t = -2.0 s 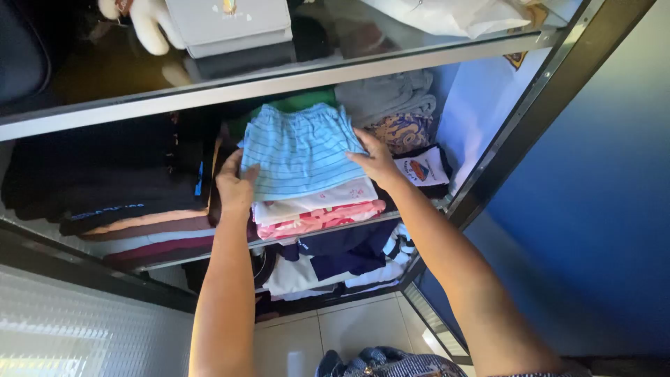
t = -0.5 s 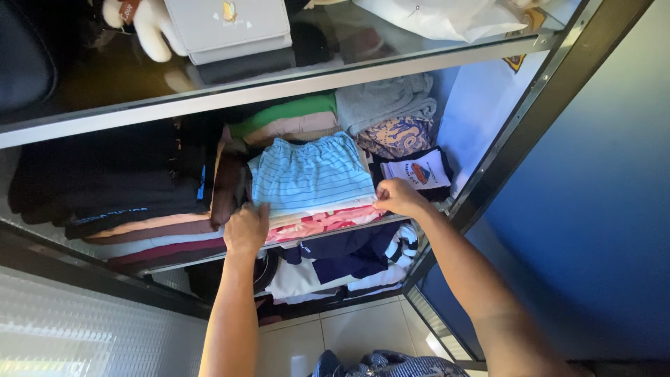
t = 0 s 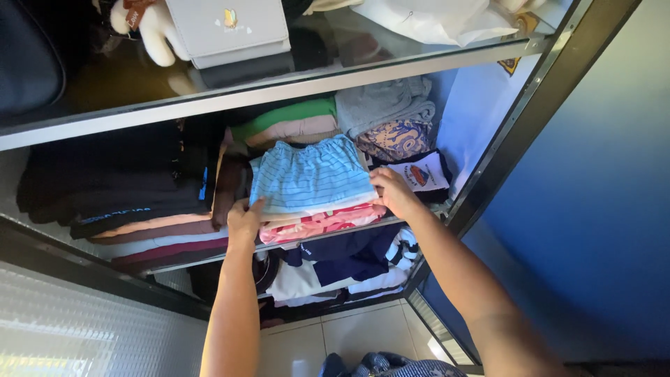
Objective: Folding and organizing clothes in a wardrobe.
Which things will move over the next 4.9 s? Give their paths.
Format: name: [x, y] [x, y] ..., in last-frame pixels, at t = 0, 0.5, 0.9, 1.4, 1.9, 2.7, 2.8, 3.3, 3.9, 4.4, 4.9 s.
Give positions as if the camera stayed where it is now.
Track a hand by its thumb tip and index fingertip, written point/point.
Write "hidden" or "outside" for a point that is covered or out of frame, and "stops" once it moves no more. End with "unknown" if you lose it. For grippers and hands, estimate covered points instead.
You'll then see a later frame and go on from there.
folded bundle of blue striped shorts and white garment: [311, 178] [311, 177] [312, 180] [312, 177] [309, 164] [313, 179] [313, 179] [311, 177] stops
left hand: [261, 198]/[256, 202] [256, 185]/[260, 192] [266, 190]/[259, 182] [267, 184]/[262, 181] [263, 177]/[253, 162] [264, 191]/[255, 181] [263, 193]/[253, 185] [262, 196]/[247, 191] [261, 202]/[260, 207] [258, 192]/[258, 194] [260, 191]/[261, 194]
right hand: [373, 178]/[371, 174] [355, 168]/[356, 170] [351, 173]/[349, 154] [347, 169]/[347, 150] [352, 157]/[350, 134] [354, 173]/[350, 154] [353, 174]/[351, 153] [365, 176]/[367, 182] [365, 197]/[370, 190] [362, 198]/[368, 192] [362, 187]/[366, 181]

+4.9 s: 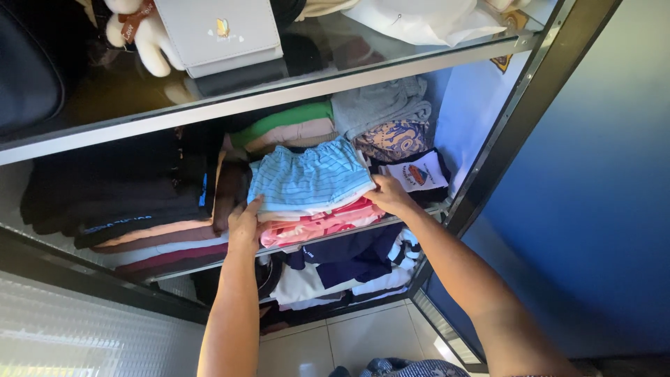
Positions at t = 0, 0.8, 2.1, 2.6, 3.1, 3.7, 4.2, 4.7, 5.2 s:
folded bundle of blue striped shorts and white garment: [310, 180] [310, 182] [309, 181] [299, 149] [310, 176] [309, 183] stops
left hand: [260, 198]/[261, 201] [267, 202]/[257, 191] [263, 191]/[254, 188] [250, 169]/[224, 149] [268, 191]/[253, 173] [281, 183]/[269, 163] [289, 190]/[278, 172] [283, 224]/[280, 201] [270, 219]/[276, 206]
right hand: [362, 192]/[366, 186] [359, 189]/[362, 187] [346, 169]/[348, 164] [350, 143]/[355, 106] [354, 171]/[357, 143] [326, 170]/[327, 143] [325, 183]/[328, 159] [355, 209]/[346, 193] [365, 195]/[355, 184]

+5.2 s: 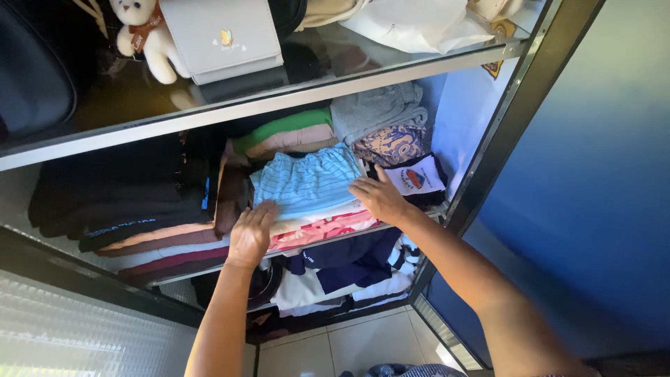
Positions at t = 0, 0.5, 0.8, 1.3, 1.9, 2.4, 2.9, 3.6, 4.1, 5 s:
left hand: [269, 221]/[274, 208] [270, 235]/[271, 223] [265, 229]/[264, 224] [264, 232]/[265, 225] [284, 215]/[277, 199] [291, 197]/[279, 178] [295, 199]/[283, 179] [296, 199]/[283, 179] [295, 201]/[282, 181] [279, 212]/[254, 193]
right hand: [362, 197]/[351, 186] [367, 211]/[363, 202] [368, 205]/[369, 201] [369, 207]/[372, 202] [353, 209]/[351, 190] [325, 196]/[328, 168] [328, 196]/[331, 168] [329, 195]/[333, 168] [328, 198]/[333, 169] [354, 193]/[358, 173]

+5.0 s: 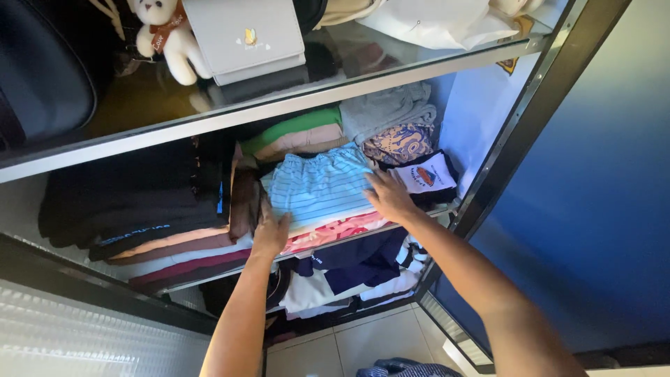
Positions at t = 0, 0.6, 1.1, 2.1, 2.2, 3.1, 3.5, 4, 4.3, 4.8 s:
left hand: [288, 214]/[262, 195] [286, 218]/[263, 209] [279, 207]/[282, 215] [273, 197]/[282, 198] [273, 196]/[282, 197] [274, 200]/[261, 191] [280, 206]/[259, 202] [277, 205]/[264, 209] [273, 205]/[271, 206] [272, 201]/[268, 203]
right hand: [364, 193]/[366, 173] [371, 207]/[382, 197] [375, 220]/[390, 212] [381, 170]/[369, 178] [373, 165]/[363, 170] [354, 188]/[367, 160] [370, 188]/[385, 199] [372, 188]/[376, 195] [373, 178]/[372, 180] [356, 172]/[352, 165]

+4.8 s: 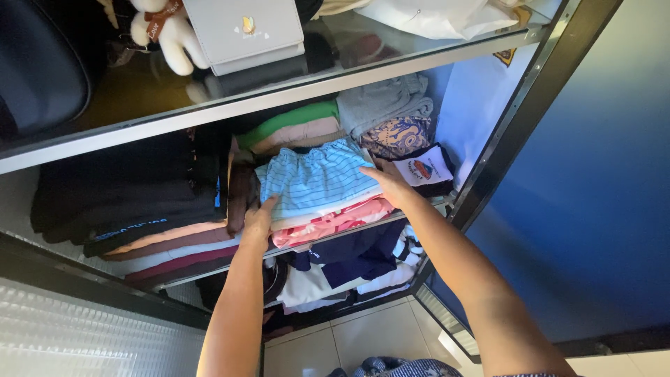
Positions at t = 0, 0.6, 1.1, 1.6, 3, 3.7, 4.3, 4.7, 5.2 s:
left hand: [275, 198]/[271, 200] [280, 201]/[266, 188] [282, 201]/[265, 191] [280, 197]/[277, 205] [277, 193]/[266, 186] [298, 190]/[285, 173] [279, 218]/[271, 212] [277, 223]/[273, 231] [271, 219]/[274, 220]
right hand: [361, 169]/[357, 162] [364, 185]/[369, 155] [367, 187]/[377, 161] [377, 210]/[384, 182] [357, 177]/[363, 149] [334, 183]/[337, 159] [386, 210]/[383, 186] [384, 200]/[391, 197] [387, 168]/[379, 167]

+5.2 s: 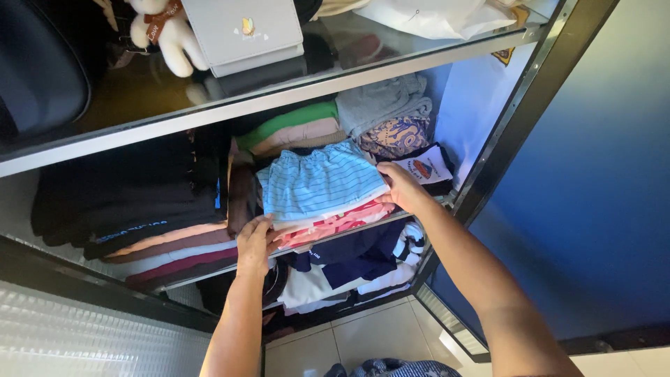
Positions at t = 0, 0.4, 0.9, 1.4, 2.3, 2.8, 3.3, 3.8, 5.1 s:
left hand: [268, 218]/[271, 219] [270, 200]/[269, 197] [276, 187]/[258, 175] [279, 192]/[263, 177] [301, 201]/[291, 178] [284, 226]/[288, 209] [282, 221]/[286, 208] [282, 230]/[283, 219] [280, 231]/[276, 225]
right hand: [382, 166]/[375, 165] [362, 163]/[366, 154] [355, 169]/[358, 135] [361, 171]/[364, 138] [337, 181]/[336, 160] [367, 207]/[357, 184] [373, 198]/[363, 186] [376, 196]/[373, 188] [381, 201]/[384, 190]

